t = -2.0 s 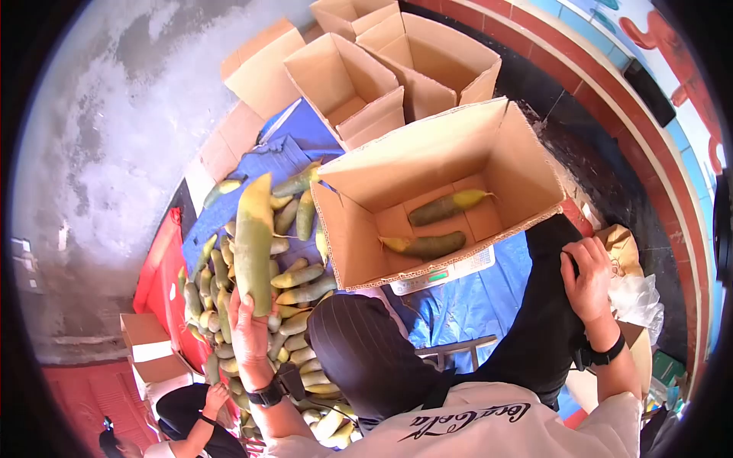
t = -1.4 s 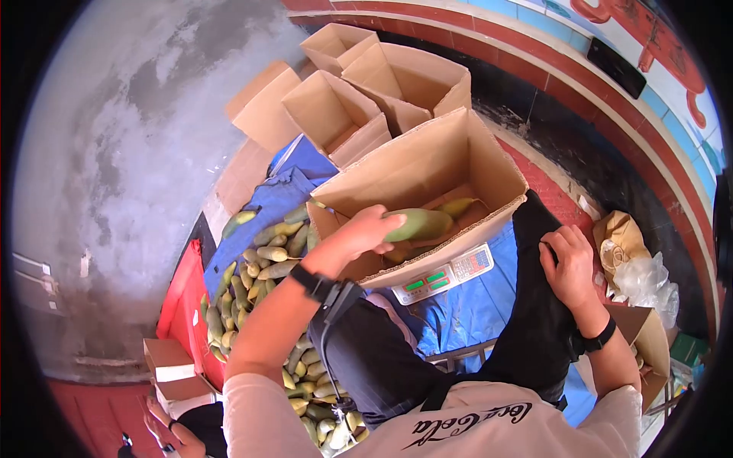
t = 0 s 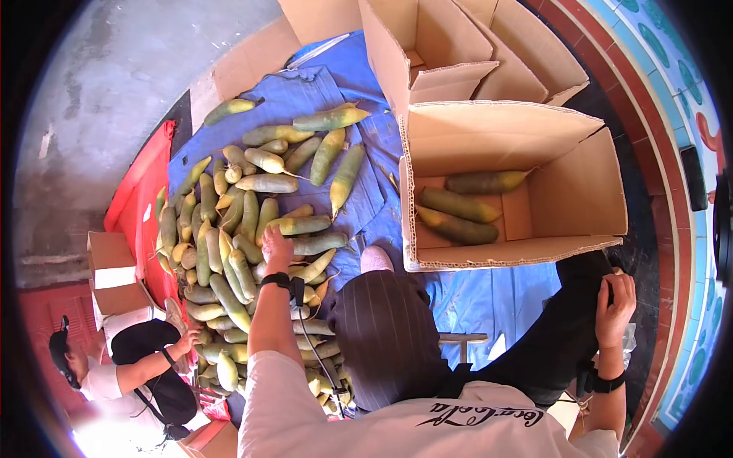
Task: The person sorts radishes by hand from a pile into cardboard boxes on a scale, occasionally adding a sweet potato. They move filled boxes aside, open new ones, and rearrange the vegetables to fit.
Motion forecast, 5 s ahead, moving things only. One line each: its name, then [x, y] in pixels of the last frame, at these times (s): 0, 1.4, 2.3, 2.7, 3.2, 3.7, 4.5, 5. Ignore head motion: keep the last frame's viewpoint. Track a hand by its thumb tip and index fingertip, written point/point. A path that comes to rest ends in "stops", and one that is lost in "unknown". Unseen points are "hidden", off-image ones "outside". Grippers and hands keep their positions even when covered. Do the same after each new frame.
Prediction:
dark green and yellow radish: [300, 226] [429, 175] [508, 207] stops
long curved yellowish radish: [315, 267] [315, 267] [315, 267] [315, 267] [318, 276] [301, 197] [465, 204] [465, 204]
left hand: [290, 241]/[278, 226] [411, 203]/[400, 202] [281, 218]/[281, 216] [296, 286]/[292, 276] [312, 304]/[295, 293] [306, 271]/[283, 241] [386, 176]/[388, 153] [270, 275]/[260, 259]

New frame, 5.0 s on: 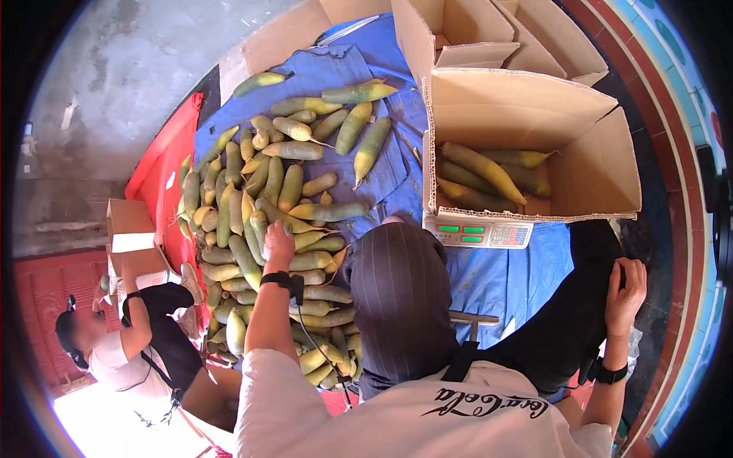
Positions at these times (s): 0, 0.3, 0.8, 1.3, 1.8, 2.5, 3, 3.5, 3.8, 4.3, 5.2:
large dull green radish: [245, 262] [245, 262] [253, 240] [260, 218] [306, 144] [553, 177] stops
short green radish with thin root: hidden hidden hidden hidden [335, 247] hidden hidden hidden hidden [343, 226] [315, 153]
left hand: [289, 236]/[280, 221] [288, 235]/[287, 219] [291, 232]/[290, 226] [274, 246]/[261, 244] [232, 216]/[228, 199] [514, 38]/[546, 65] unknown
right hand: [622, 264]/[622, 263] [620, 262]/[621, 261] [621, 263]/[622, 262] [624, 271]/[626, 269] [625, 273]/[627, 272] [629, 281]/[631, 279] [629, 281]/[631, 281] [628, 282]/[630, 281] [627, 278]/[628, 277] stops

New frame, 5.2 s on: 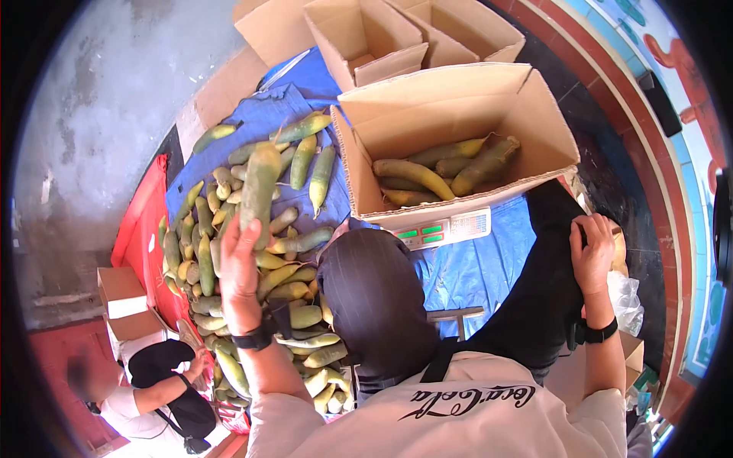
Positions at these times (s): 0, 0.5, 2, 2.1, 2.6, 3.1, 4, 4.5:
short green radish with thin root: [259, 192] [423, 147] [447, 166] stops
plump yellow-green radish: hidden hidden [326, 288] [326, 288] [331, 292] [322, 297] [414, 135] [428, 145]
left hand: [258, 222]/[262, 208] [453, 157]/[429, 156] [323, 301]/[322, 303] [327, 305]/[322, 308] [332, 317]/[329, 319] [328, 313]/[327, 321] [421, 97]/[423, 117] [372, 129]/[371, 139]
right hand: [578, 226]/[580, 225] [592, 236]/[596, 236] [588, 232]/[589, 231] [587, 232]/[588, 230] [582, 228]/[583, 225] [584, 230]/[586, 229] [593, 238]/[597, 236] [592, 237]/[596, 236]

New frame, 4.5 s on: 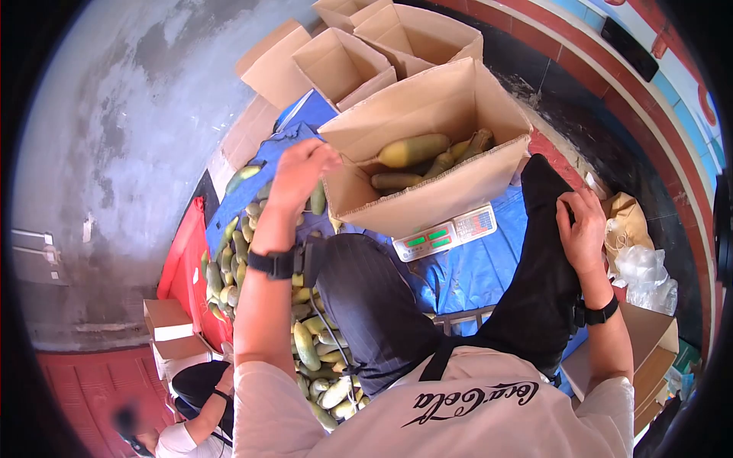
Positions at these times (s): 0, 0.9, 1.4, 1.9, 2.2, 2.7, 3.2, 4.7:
reddish sweet potato: hidden [357, 252] [360, 251] [353, 267] [332, 253] [252, 196] [416, 189] [416, 189]
left hand: [331, 153]/[335, 161] [358, 277]/[357, 273] [368, 257]/[360, 244] [364, 245]/[355, 247] [351, 269]/[339, 268] [249, 196]/[231, 184] [407, 151]/[400, 139] [317, 312]/[313, 313]

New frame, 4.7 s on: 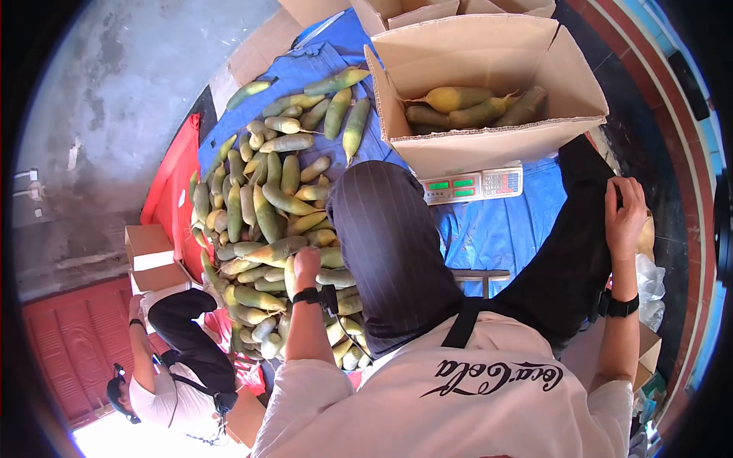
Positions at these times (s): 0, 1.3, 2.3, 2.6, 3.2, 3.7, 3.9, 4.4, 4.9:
long pale green and yellow radish: [292, 276] [298, 251] [446, 127] stops
thick bright green radish with yellow tip: [319, 260] [319, 260] [319, 260] [319, 260] [314, 260] [322, 242] [308, 246] [298, 85] [487, 84]
left hand: [317, 247]/[312, 248] [294, 261]/[280, 255] [374, 84]/[374, 82] [283, 198]/[288, 197] [344, 254]/[338, 240] [340, 251]/[333, 238] [310, 230]/[287, 230] [229, 113]/[244, 99] [448, 37]/[422, 32]
right hand: [614, 183]/[615, 183] [617, 190]/[619, 187] [621, 194]/[624, 193] [617, 189]/[619, 188] [613, 185]/[615, 186] [611, 180]/[611, 180] [611, 182]/[613, 181] [619, 192]/[622, 190] [625, 197]/[628, 195]

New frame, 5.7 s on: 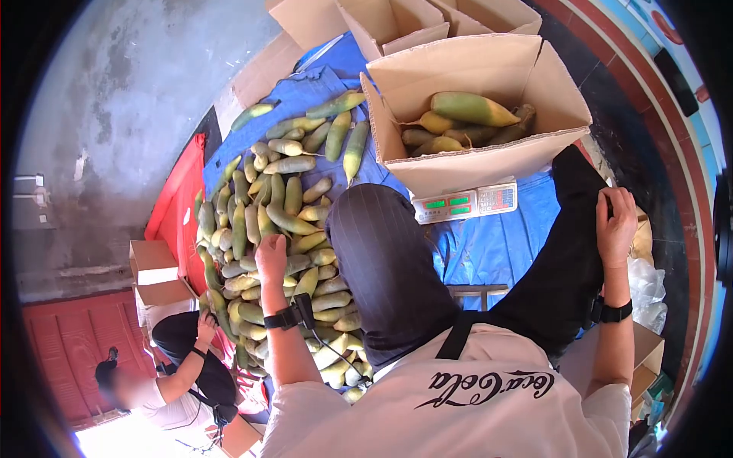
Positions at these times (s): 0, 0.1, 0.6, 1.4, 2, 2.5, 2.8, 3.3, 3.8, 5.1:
half yellow, half gray-green radish: [293, 264] [293, 264] [293, 264] [301, 270] [407, 102] [477, 133] stops
left hand: [282, 235]/[280, 237] [291, 242]/[287, 244] [286, 272]/[270, 262] [288, 276]/[285, 295] [323, 111]/[328, 154] [447, 102]/[434, 115] [383, 121]/[385, 132] [311, 163]/[325, 181] [302, 189]/[314, 205] [341, 276]/[331, 266]

